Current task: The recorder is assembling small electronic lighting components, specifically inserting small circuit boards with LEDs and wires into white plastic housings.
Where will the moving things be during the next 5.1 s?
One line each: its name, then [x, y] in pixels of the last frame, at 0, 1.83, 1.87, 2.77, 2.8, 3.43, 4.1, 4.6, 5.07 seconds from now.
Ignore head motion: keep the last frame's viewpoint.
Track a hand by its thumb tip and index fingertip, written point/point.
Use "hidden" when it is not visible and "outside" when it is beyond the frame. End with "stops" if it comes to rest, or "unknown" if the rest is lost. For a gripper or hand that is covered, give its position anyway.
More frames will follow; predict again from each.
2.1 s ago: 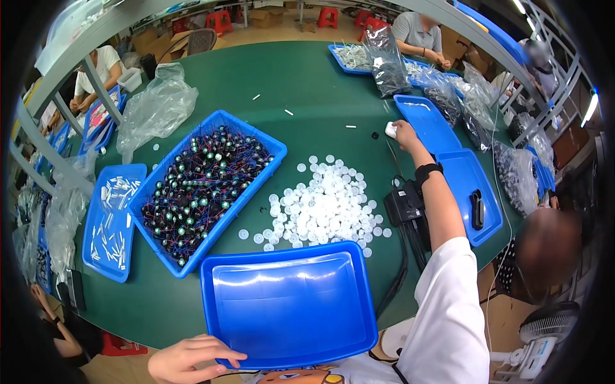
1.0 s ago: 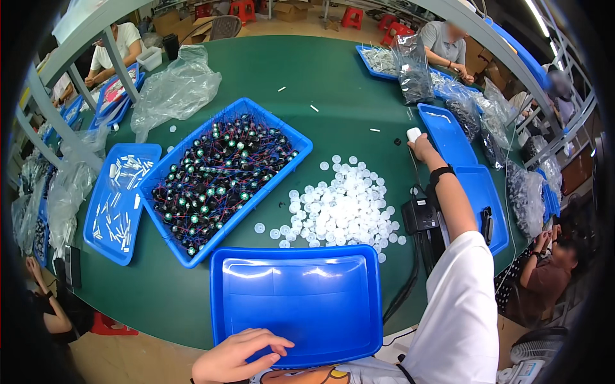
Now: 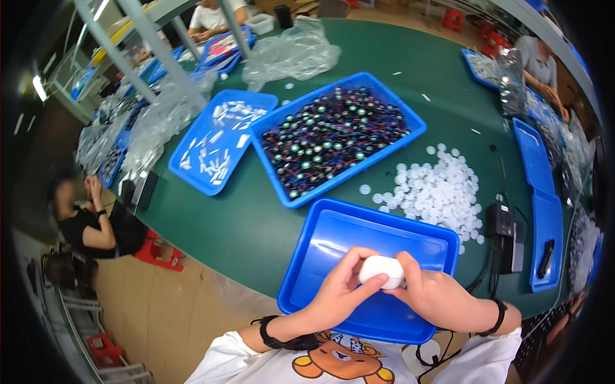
white earbud charging case: [381, 272] [371, 258] [371, 259] [395, 252] [406, 240] [497, 173] [496, 178] stops
black round LED module with wires: hidden hidden hidden [430, 261] [440, 250] [430, 275] [417, 302] [411, 293] [391, 278]
left hand: [384, 279]/[380, 254] [375, 263]/[366, 252] [377, 263]/[367, 252] [376, 277]/[362, 243] [375, 278]/[360, 243] [352, 338]/[359, 320] [401, 315]/[415, 284] [406, 304]/[414, 284] [389, 291]/[393, 269]
right hand: [392, 292]/[401, 256] [386, 278]/[399, 277] [386, 277]/[398, 277] [408, 258]/[411, 246] [415, 248]/[420, 239] [494, 173]/[501, 170] [417, 310]/[423, 287] [422, 301]/[427, 289] [448, 267]/[448, 259]

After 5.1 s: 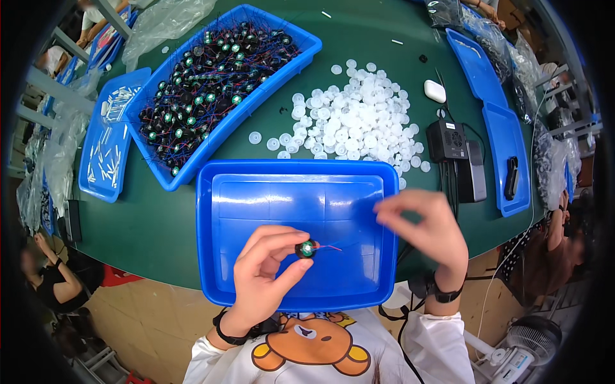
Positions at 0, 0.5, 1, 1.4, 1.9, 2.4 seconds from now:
black round LED module with wires: [307, 249] [312, 270] [319, 291] [312, 301] hidden hidden
white round plastic housing: hidden [391, 156] [382, 228] [372, 241] [363, 229] hidden
left hand: [310, 264]/[305, 238] [322, 286]/[309, 270] [325, 299]/[336, 284] [320, 310]/[333, 280] [300, 262]/[297, 236] [276, 253]/[273, 229]
right hand: [386, 217]/[385, 205] [391, 159]/[398, 152] [398, 223]/[378, 213] [387, 241]/[370, 222] [363, 234]/[356, 225] [365, 243]/[363, 237]

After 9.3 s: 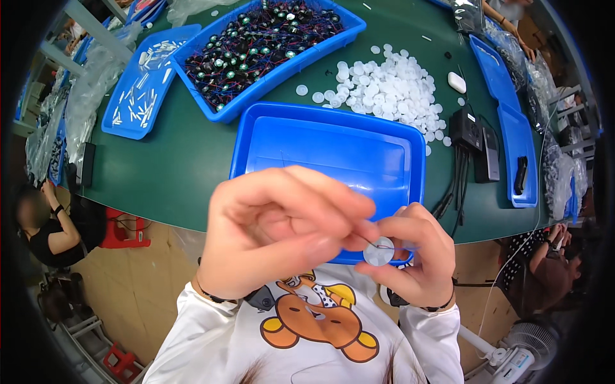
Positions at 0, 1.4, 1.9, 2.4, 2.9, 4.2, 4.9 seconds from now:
black round LED module with wires: [284, 191] [284, 191] [284, 191] [284, 191] hidden [256, 180] [285, 190]
white round plastic housing: hidden [379, 195] [382, 195] [360, 202] stops
wired LED module with white housing fitted: [379, 251] [352, 211] [338, 204] [330, 201] stops
left hand: [330, 248]/[338, 204] [352, 229]/[341, 168] [340, 214]/[339, 171] [325, 217]/[335, 172] [280, 178]/[263, 158] [273, 168]/[280, 169] [280, 170]/[301, 170]
right hand: [351, 268]/[369, 229] [408, 187]/[364, 184] [386, 204]/[371, 184] [365, 217]/[362, 198] [368, 219]/[367, 193] [370, 215]/[364, 196] [375, 211]/[368, 190]

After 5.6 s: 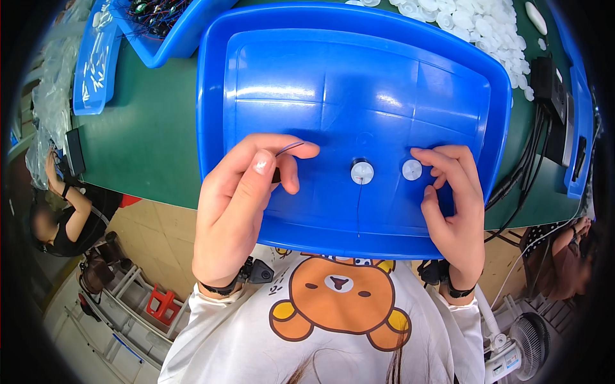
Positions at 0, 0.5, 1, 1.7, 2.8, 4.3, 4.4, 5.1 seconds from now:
black round LED module with wires: [275, 175] [276, 170] [306, 196] hidden hidden hidden hidden hidden
white round plastic housing: [411, 170] [411, 170] [411, 170] [411, 170] [428, 195] [433, 233] [435, 240] [399, 271]
left hand: [266, 151]/[302, 141] [249, 142]/[308, 120] [293, 180]/[338, 149] [333, 239]/[351, 211] [319, 256]/[329, 227] [316, 249]/[320, 241] [318, 252]/[322, 245] [360, 272]/[354, 255]
right hand: [435, 191]/[421, 156] [434, 191]/[420, 157] [433, 191]/[422, 154] [412, 190]/[420, 151] [411, 212]/[438, 177] [418, 260]/[437, 220] [413, 273]/[439, 231] [388, 283]/[439, 235]

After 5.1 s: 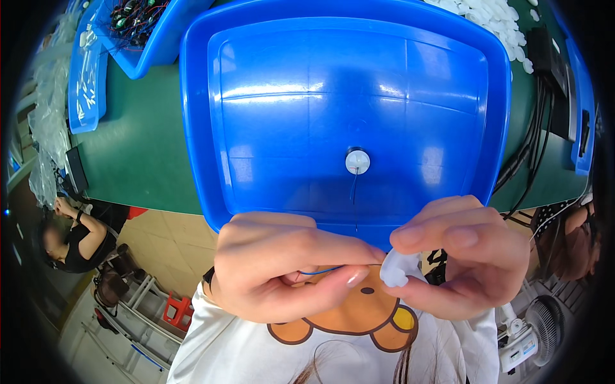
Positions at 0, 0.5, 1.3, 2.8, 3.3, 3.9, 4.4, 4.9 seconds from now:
white round plastic housing: [399, 268] [400, 290] [442, 222] [433, 203] [430, 204] [421, 202] [426, 202] [427, 198]
left hand: [359, 270]/[351, 252] [365, 294]/[353, 269] [379, 252]/[388, 245] [381, 234]/[391, 209] [387, 223]/[401, 195] [369, 226]/[387, 191] [386, 231]/[378, 215] [379, 266]/[379, 224]
right hand: [392, 280]/[440, 227] [377, 307]/[443, 279] [487, 231]/[431, 176] [469, 219]/[419, 157] [465, 222]/[420, 156] [455, 221]/[419, 159] [452, 222]/[416, 153] [463, 215]/[422, 155]

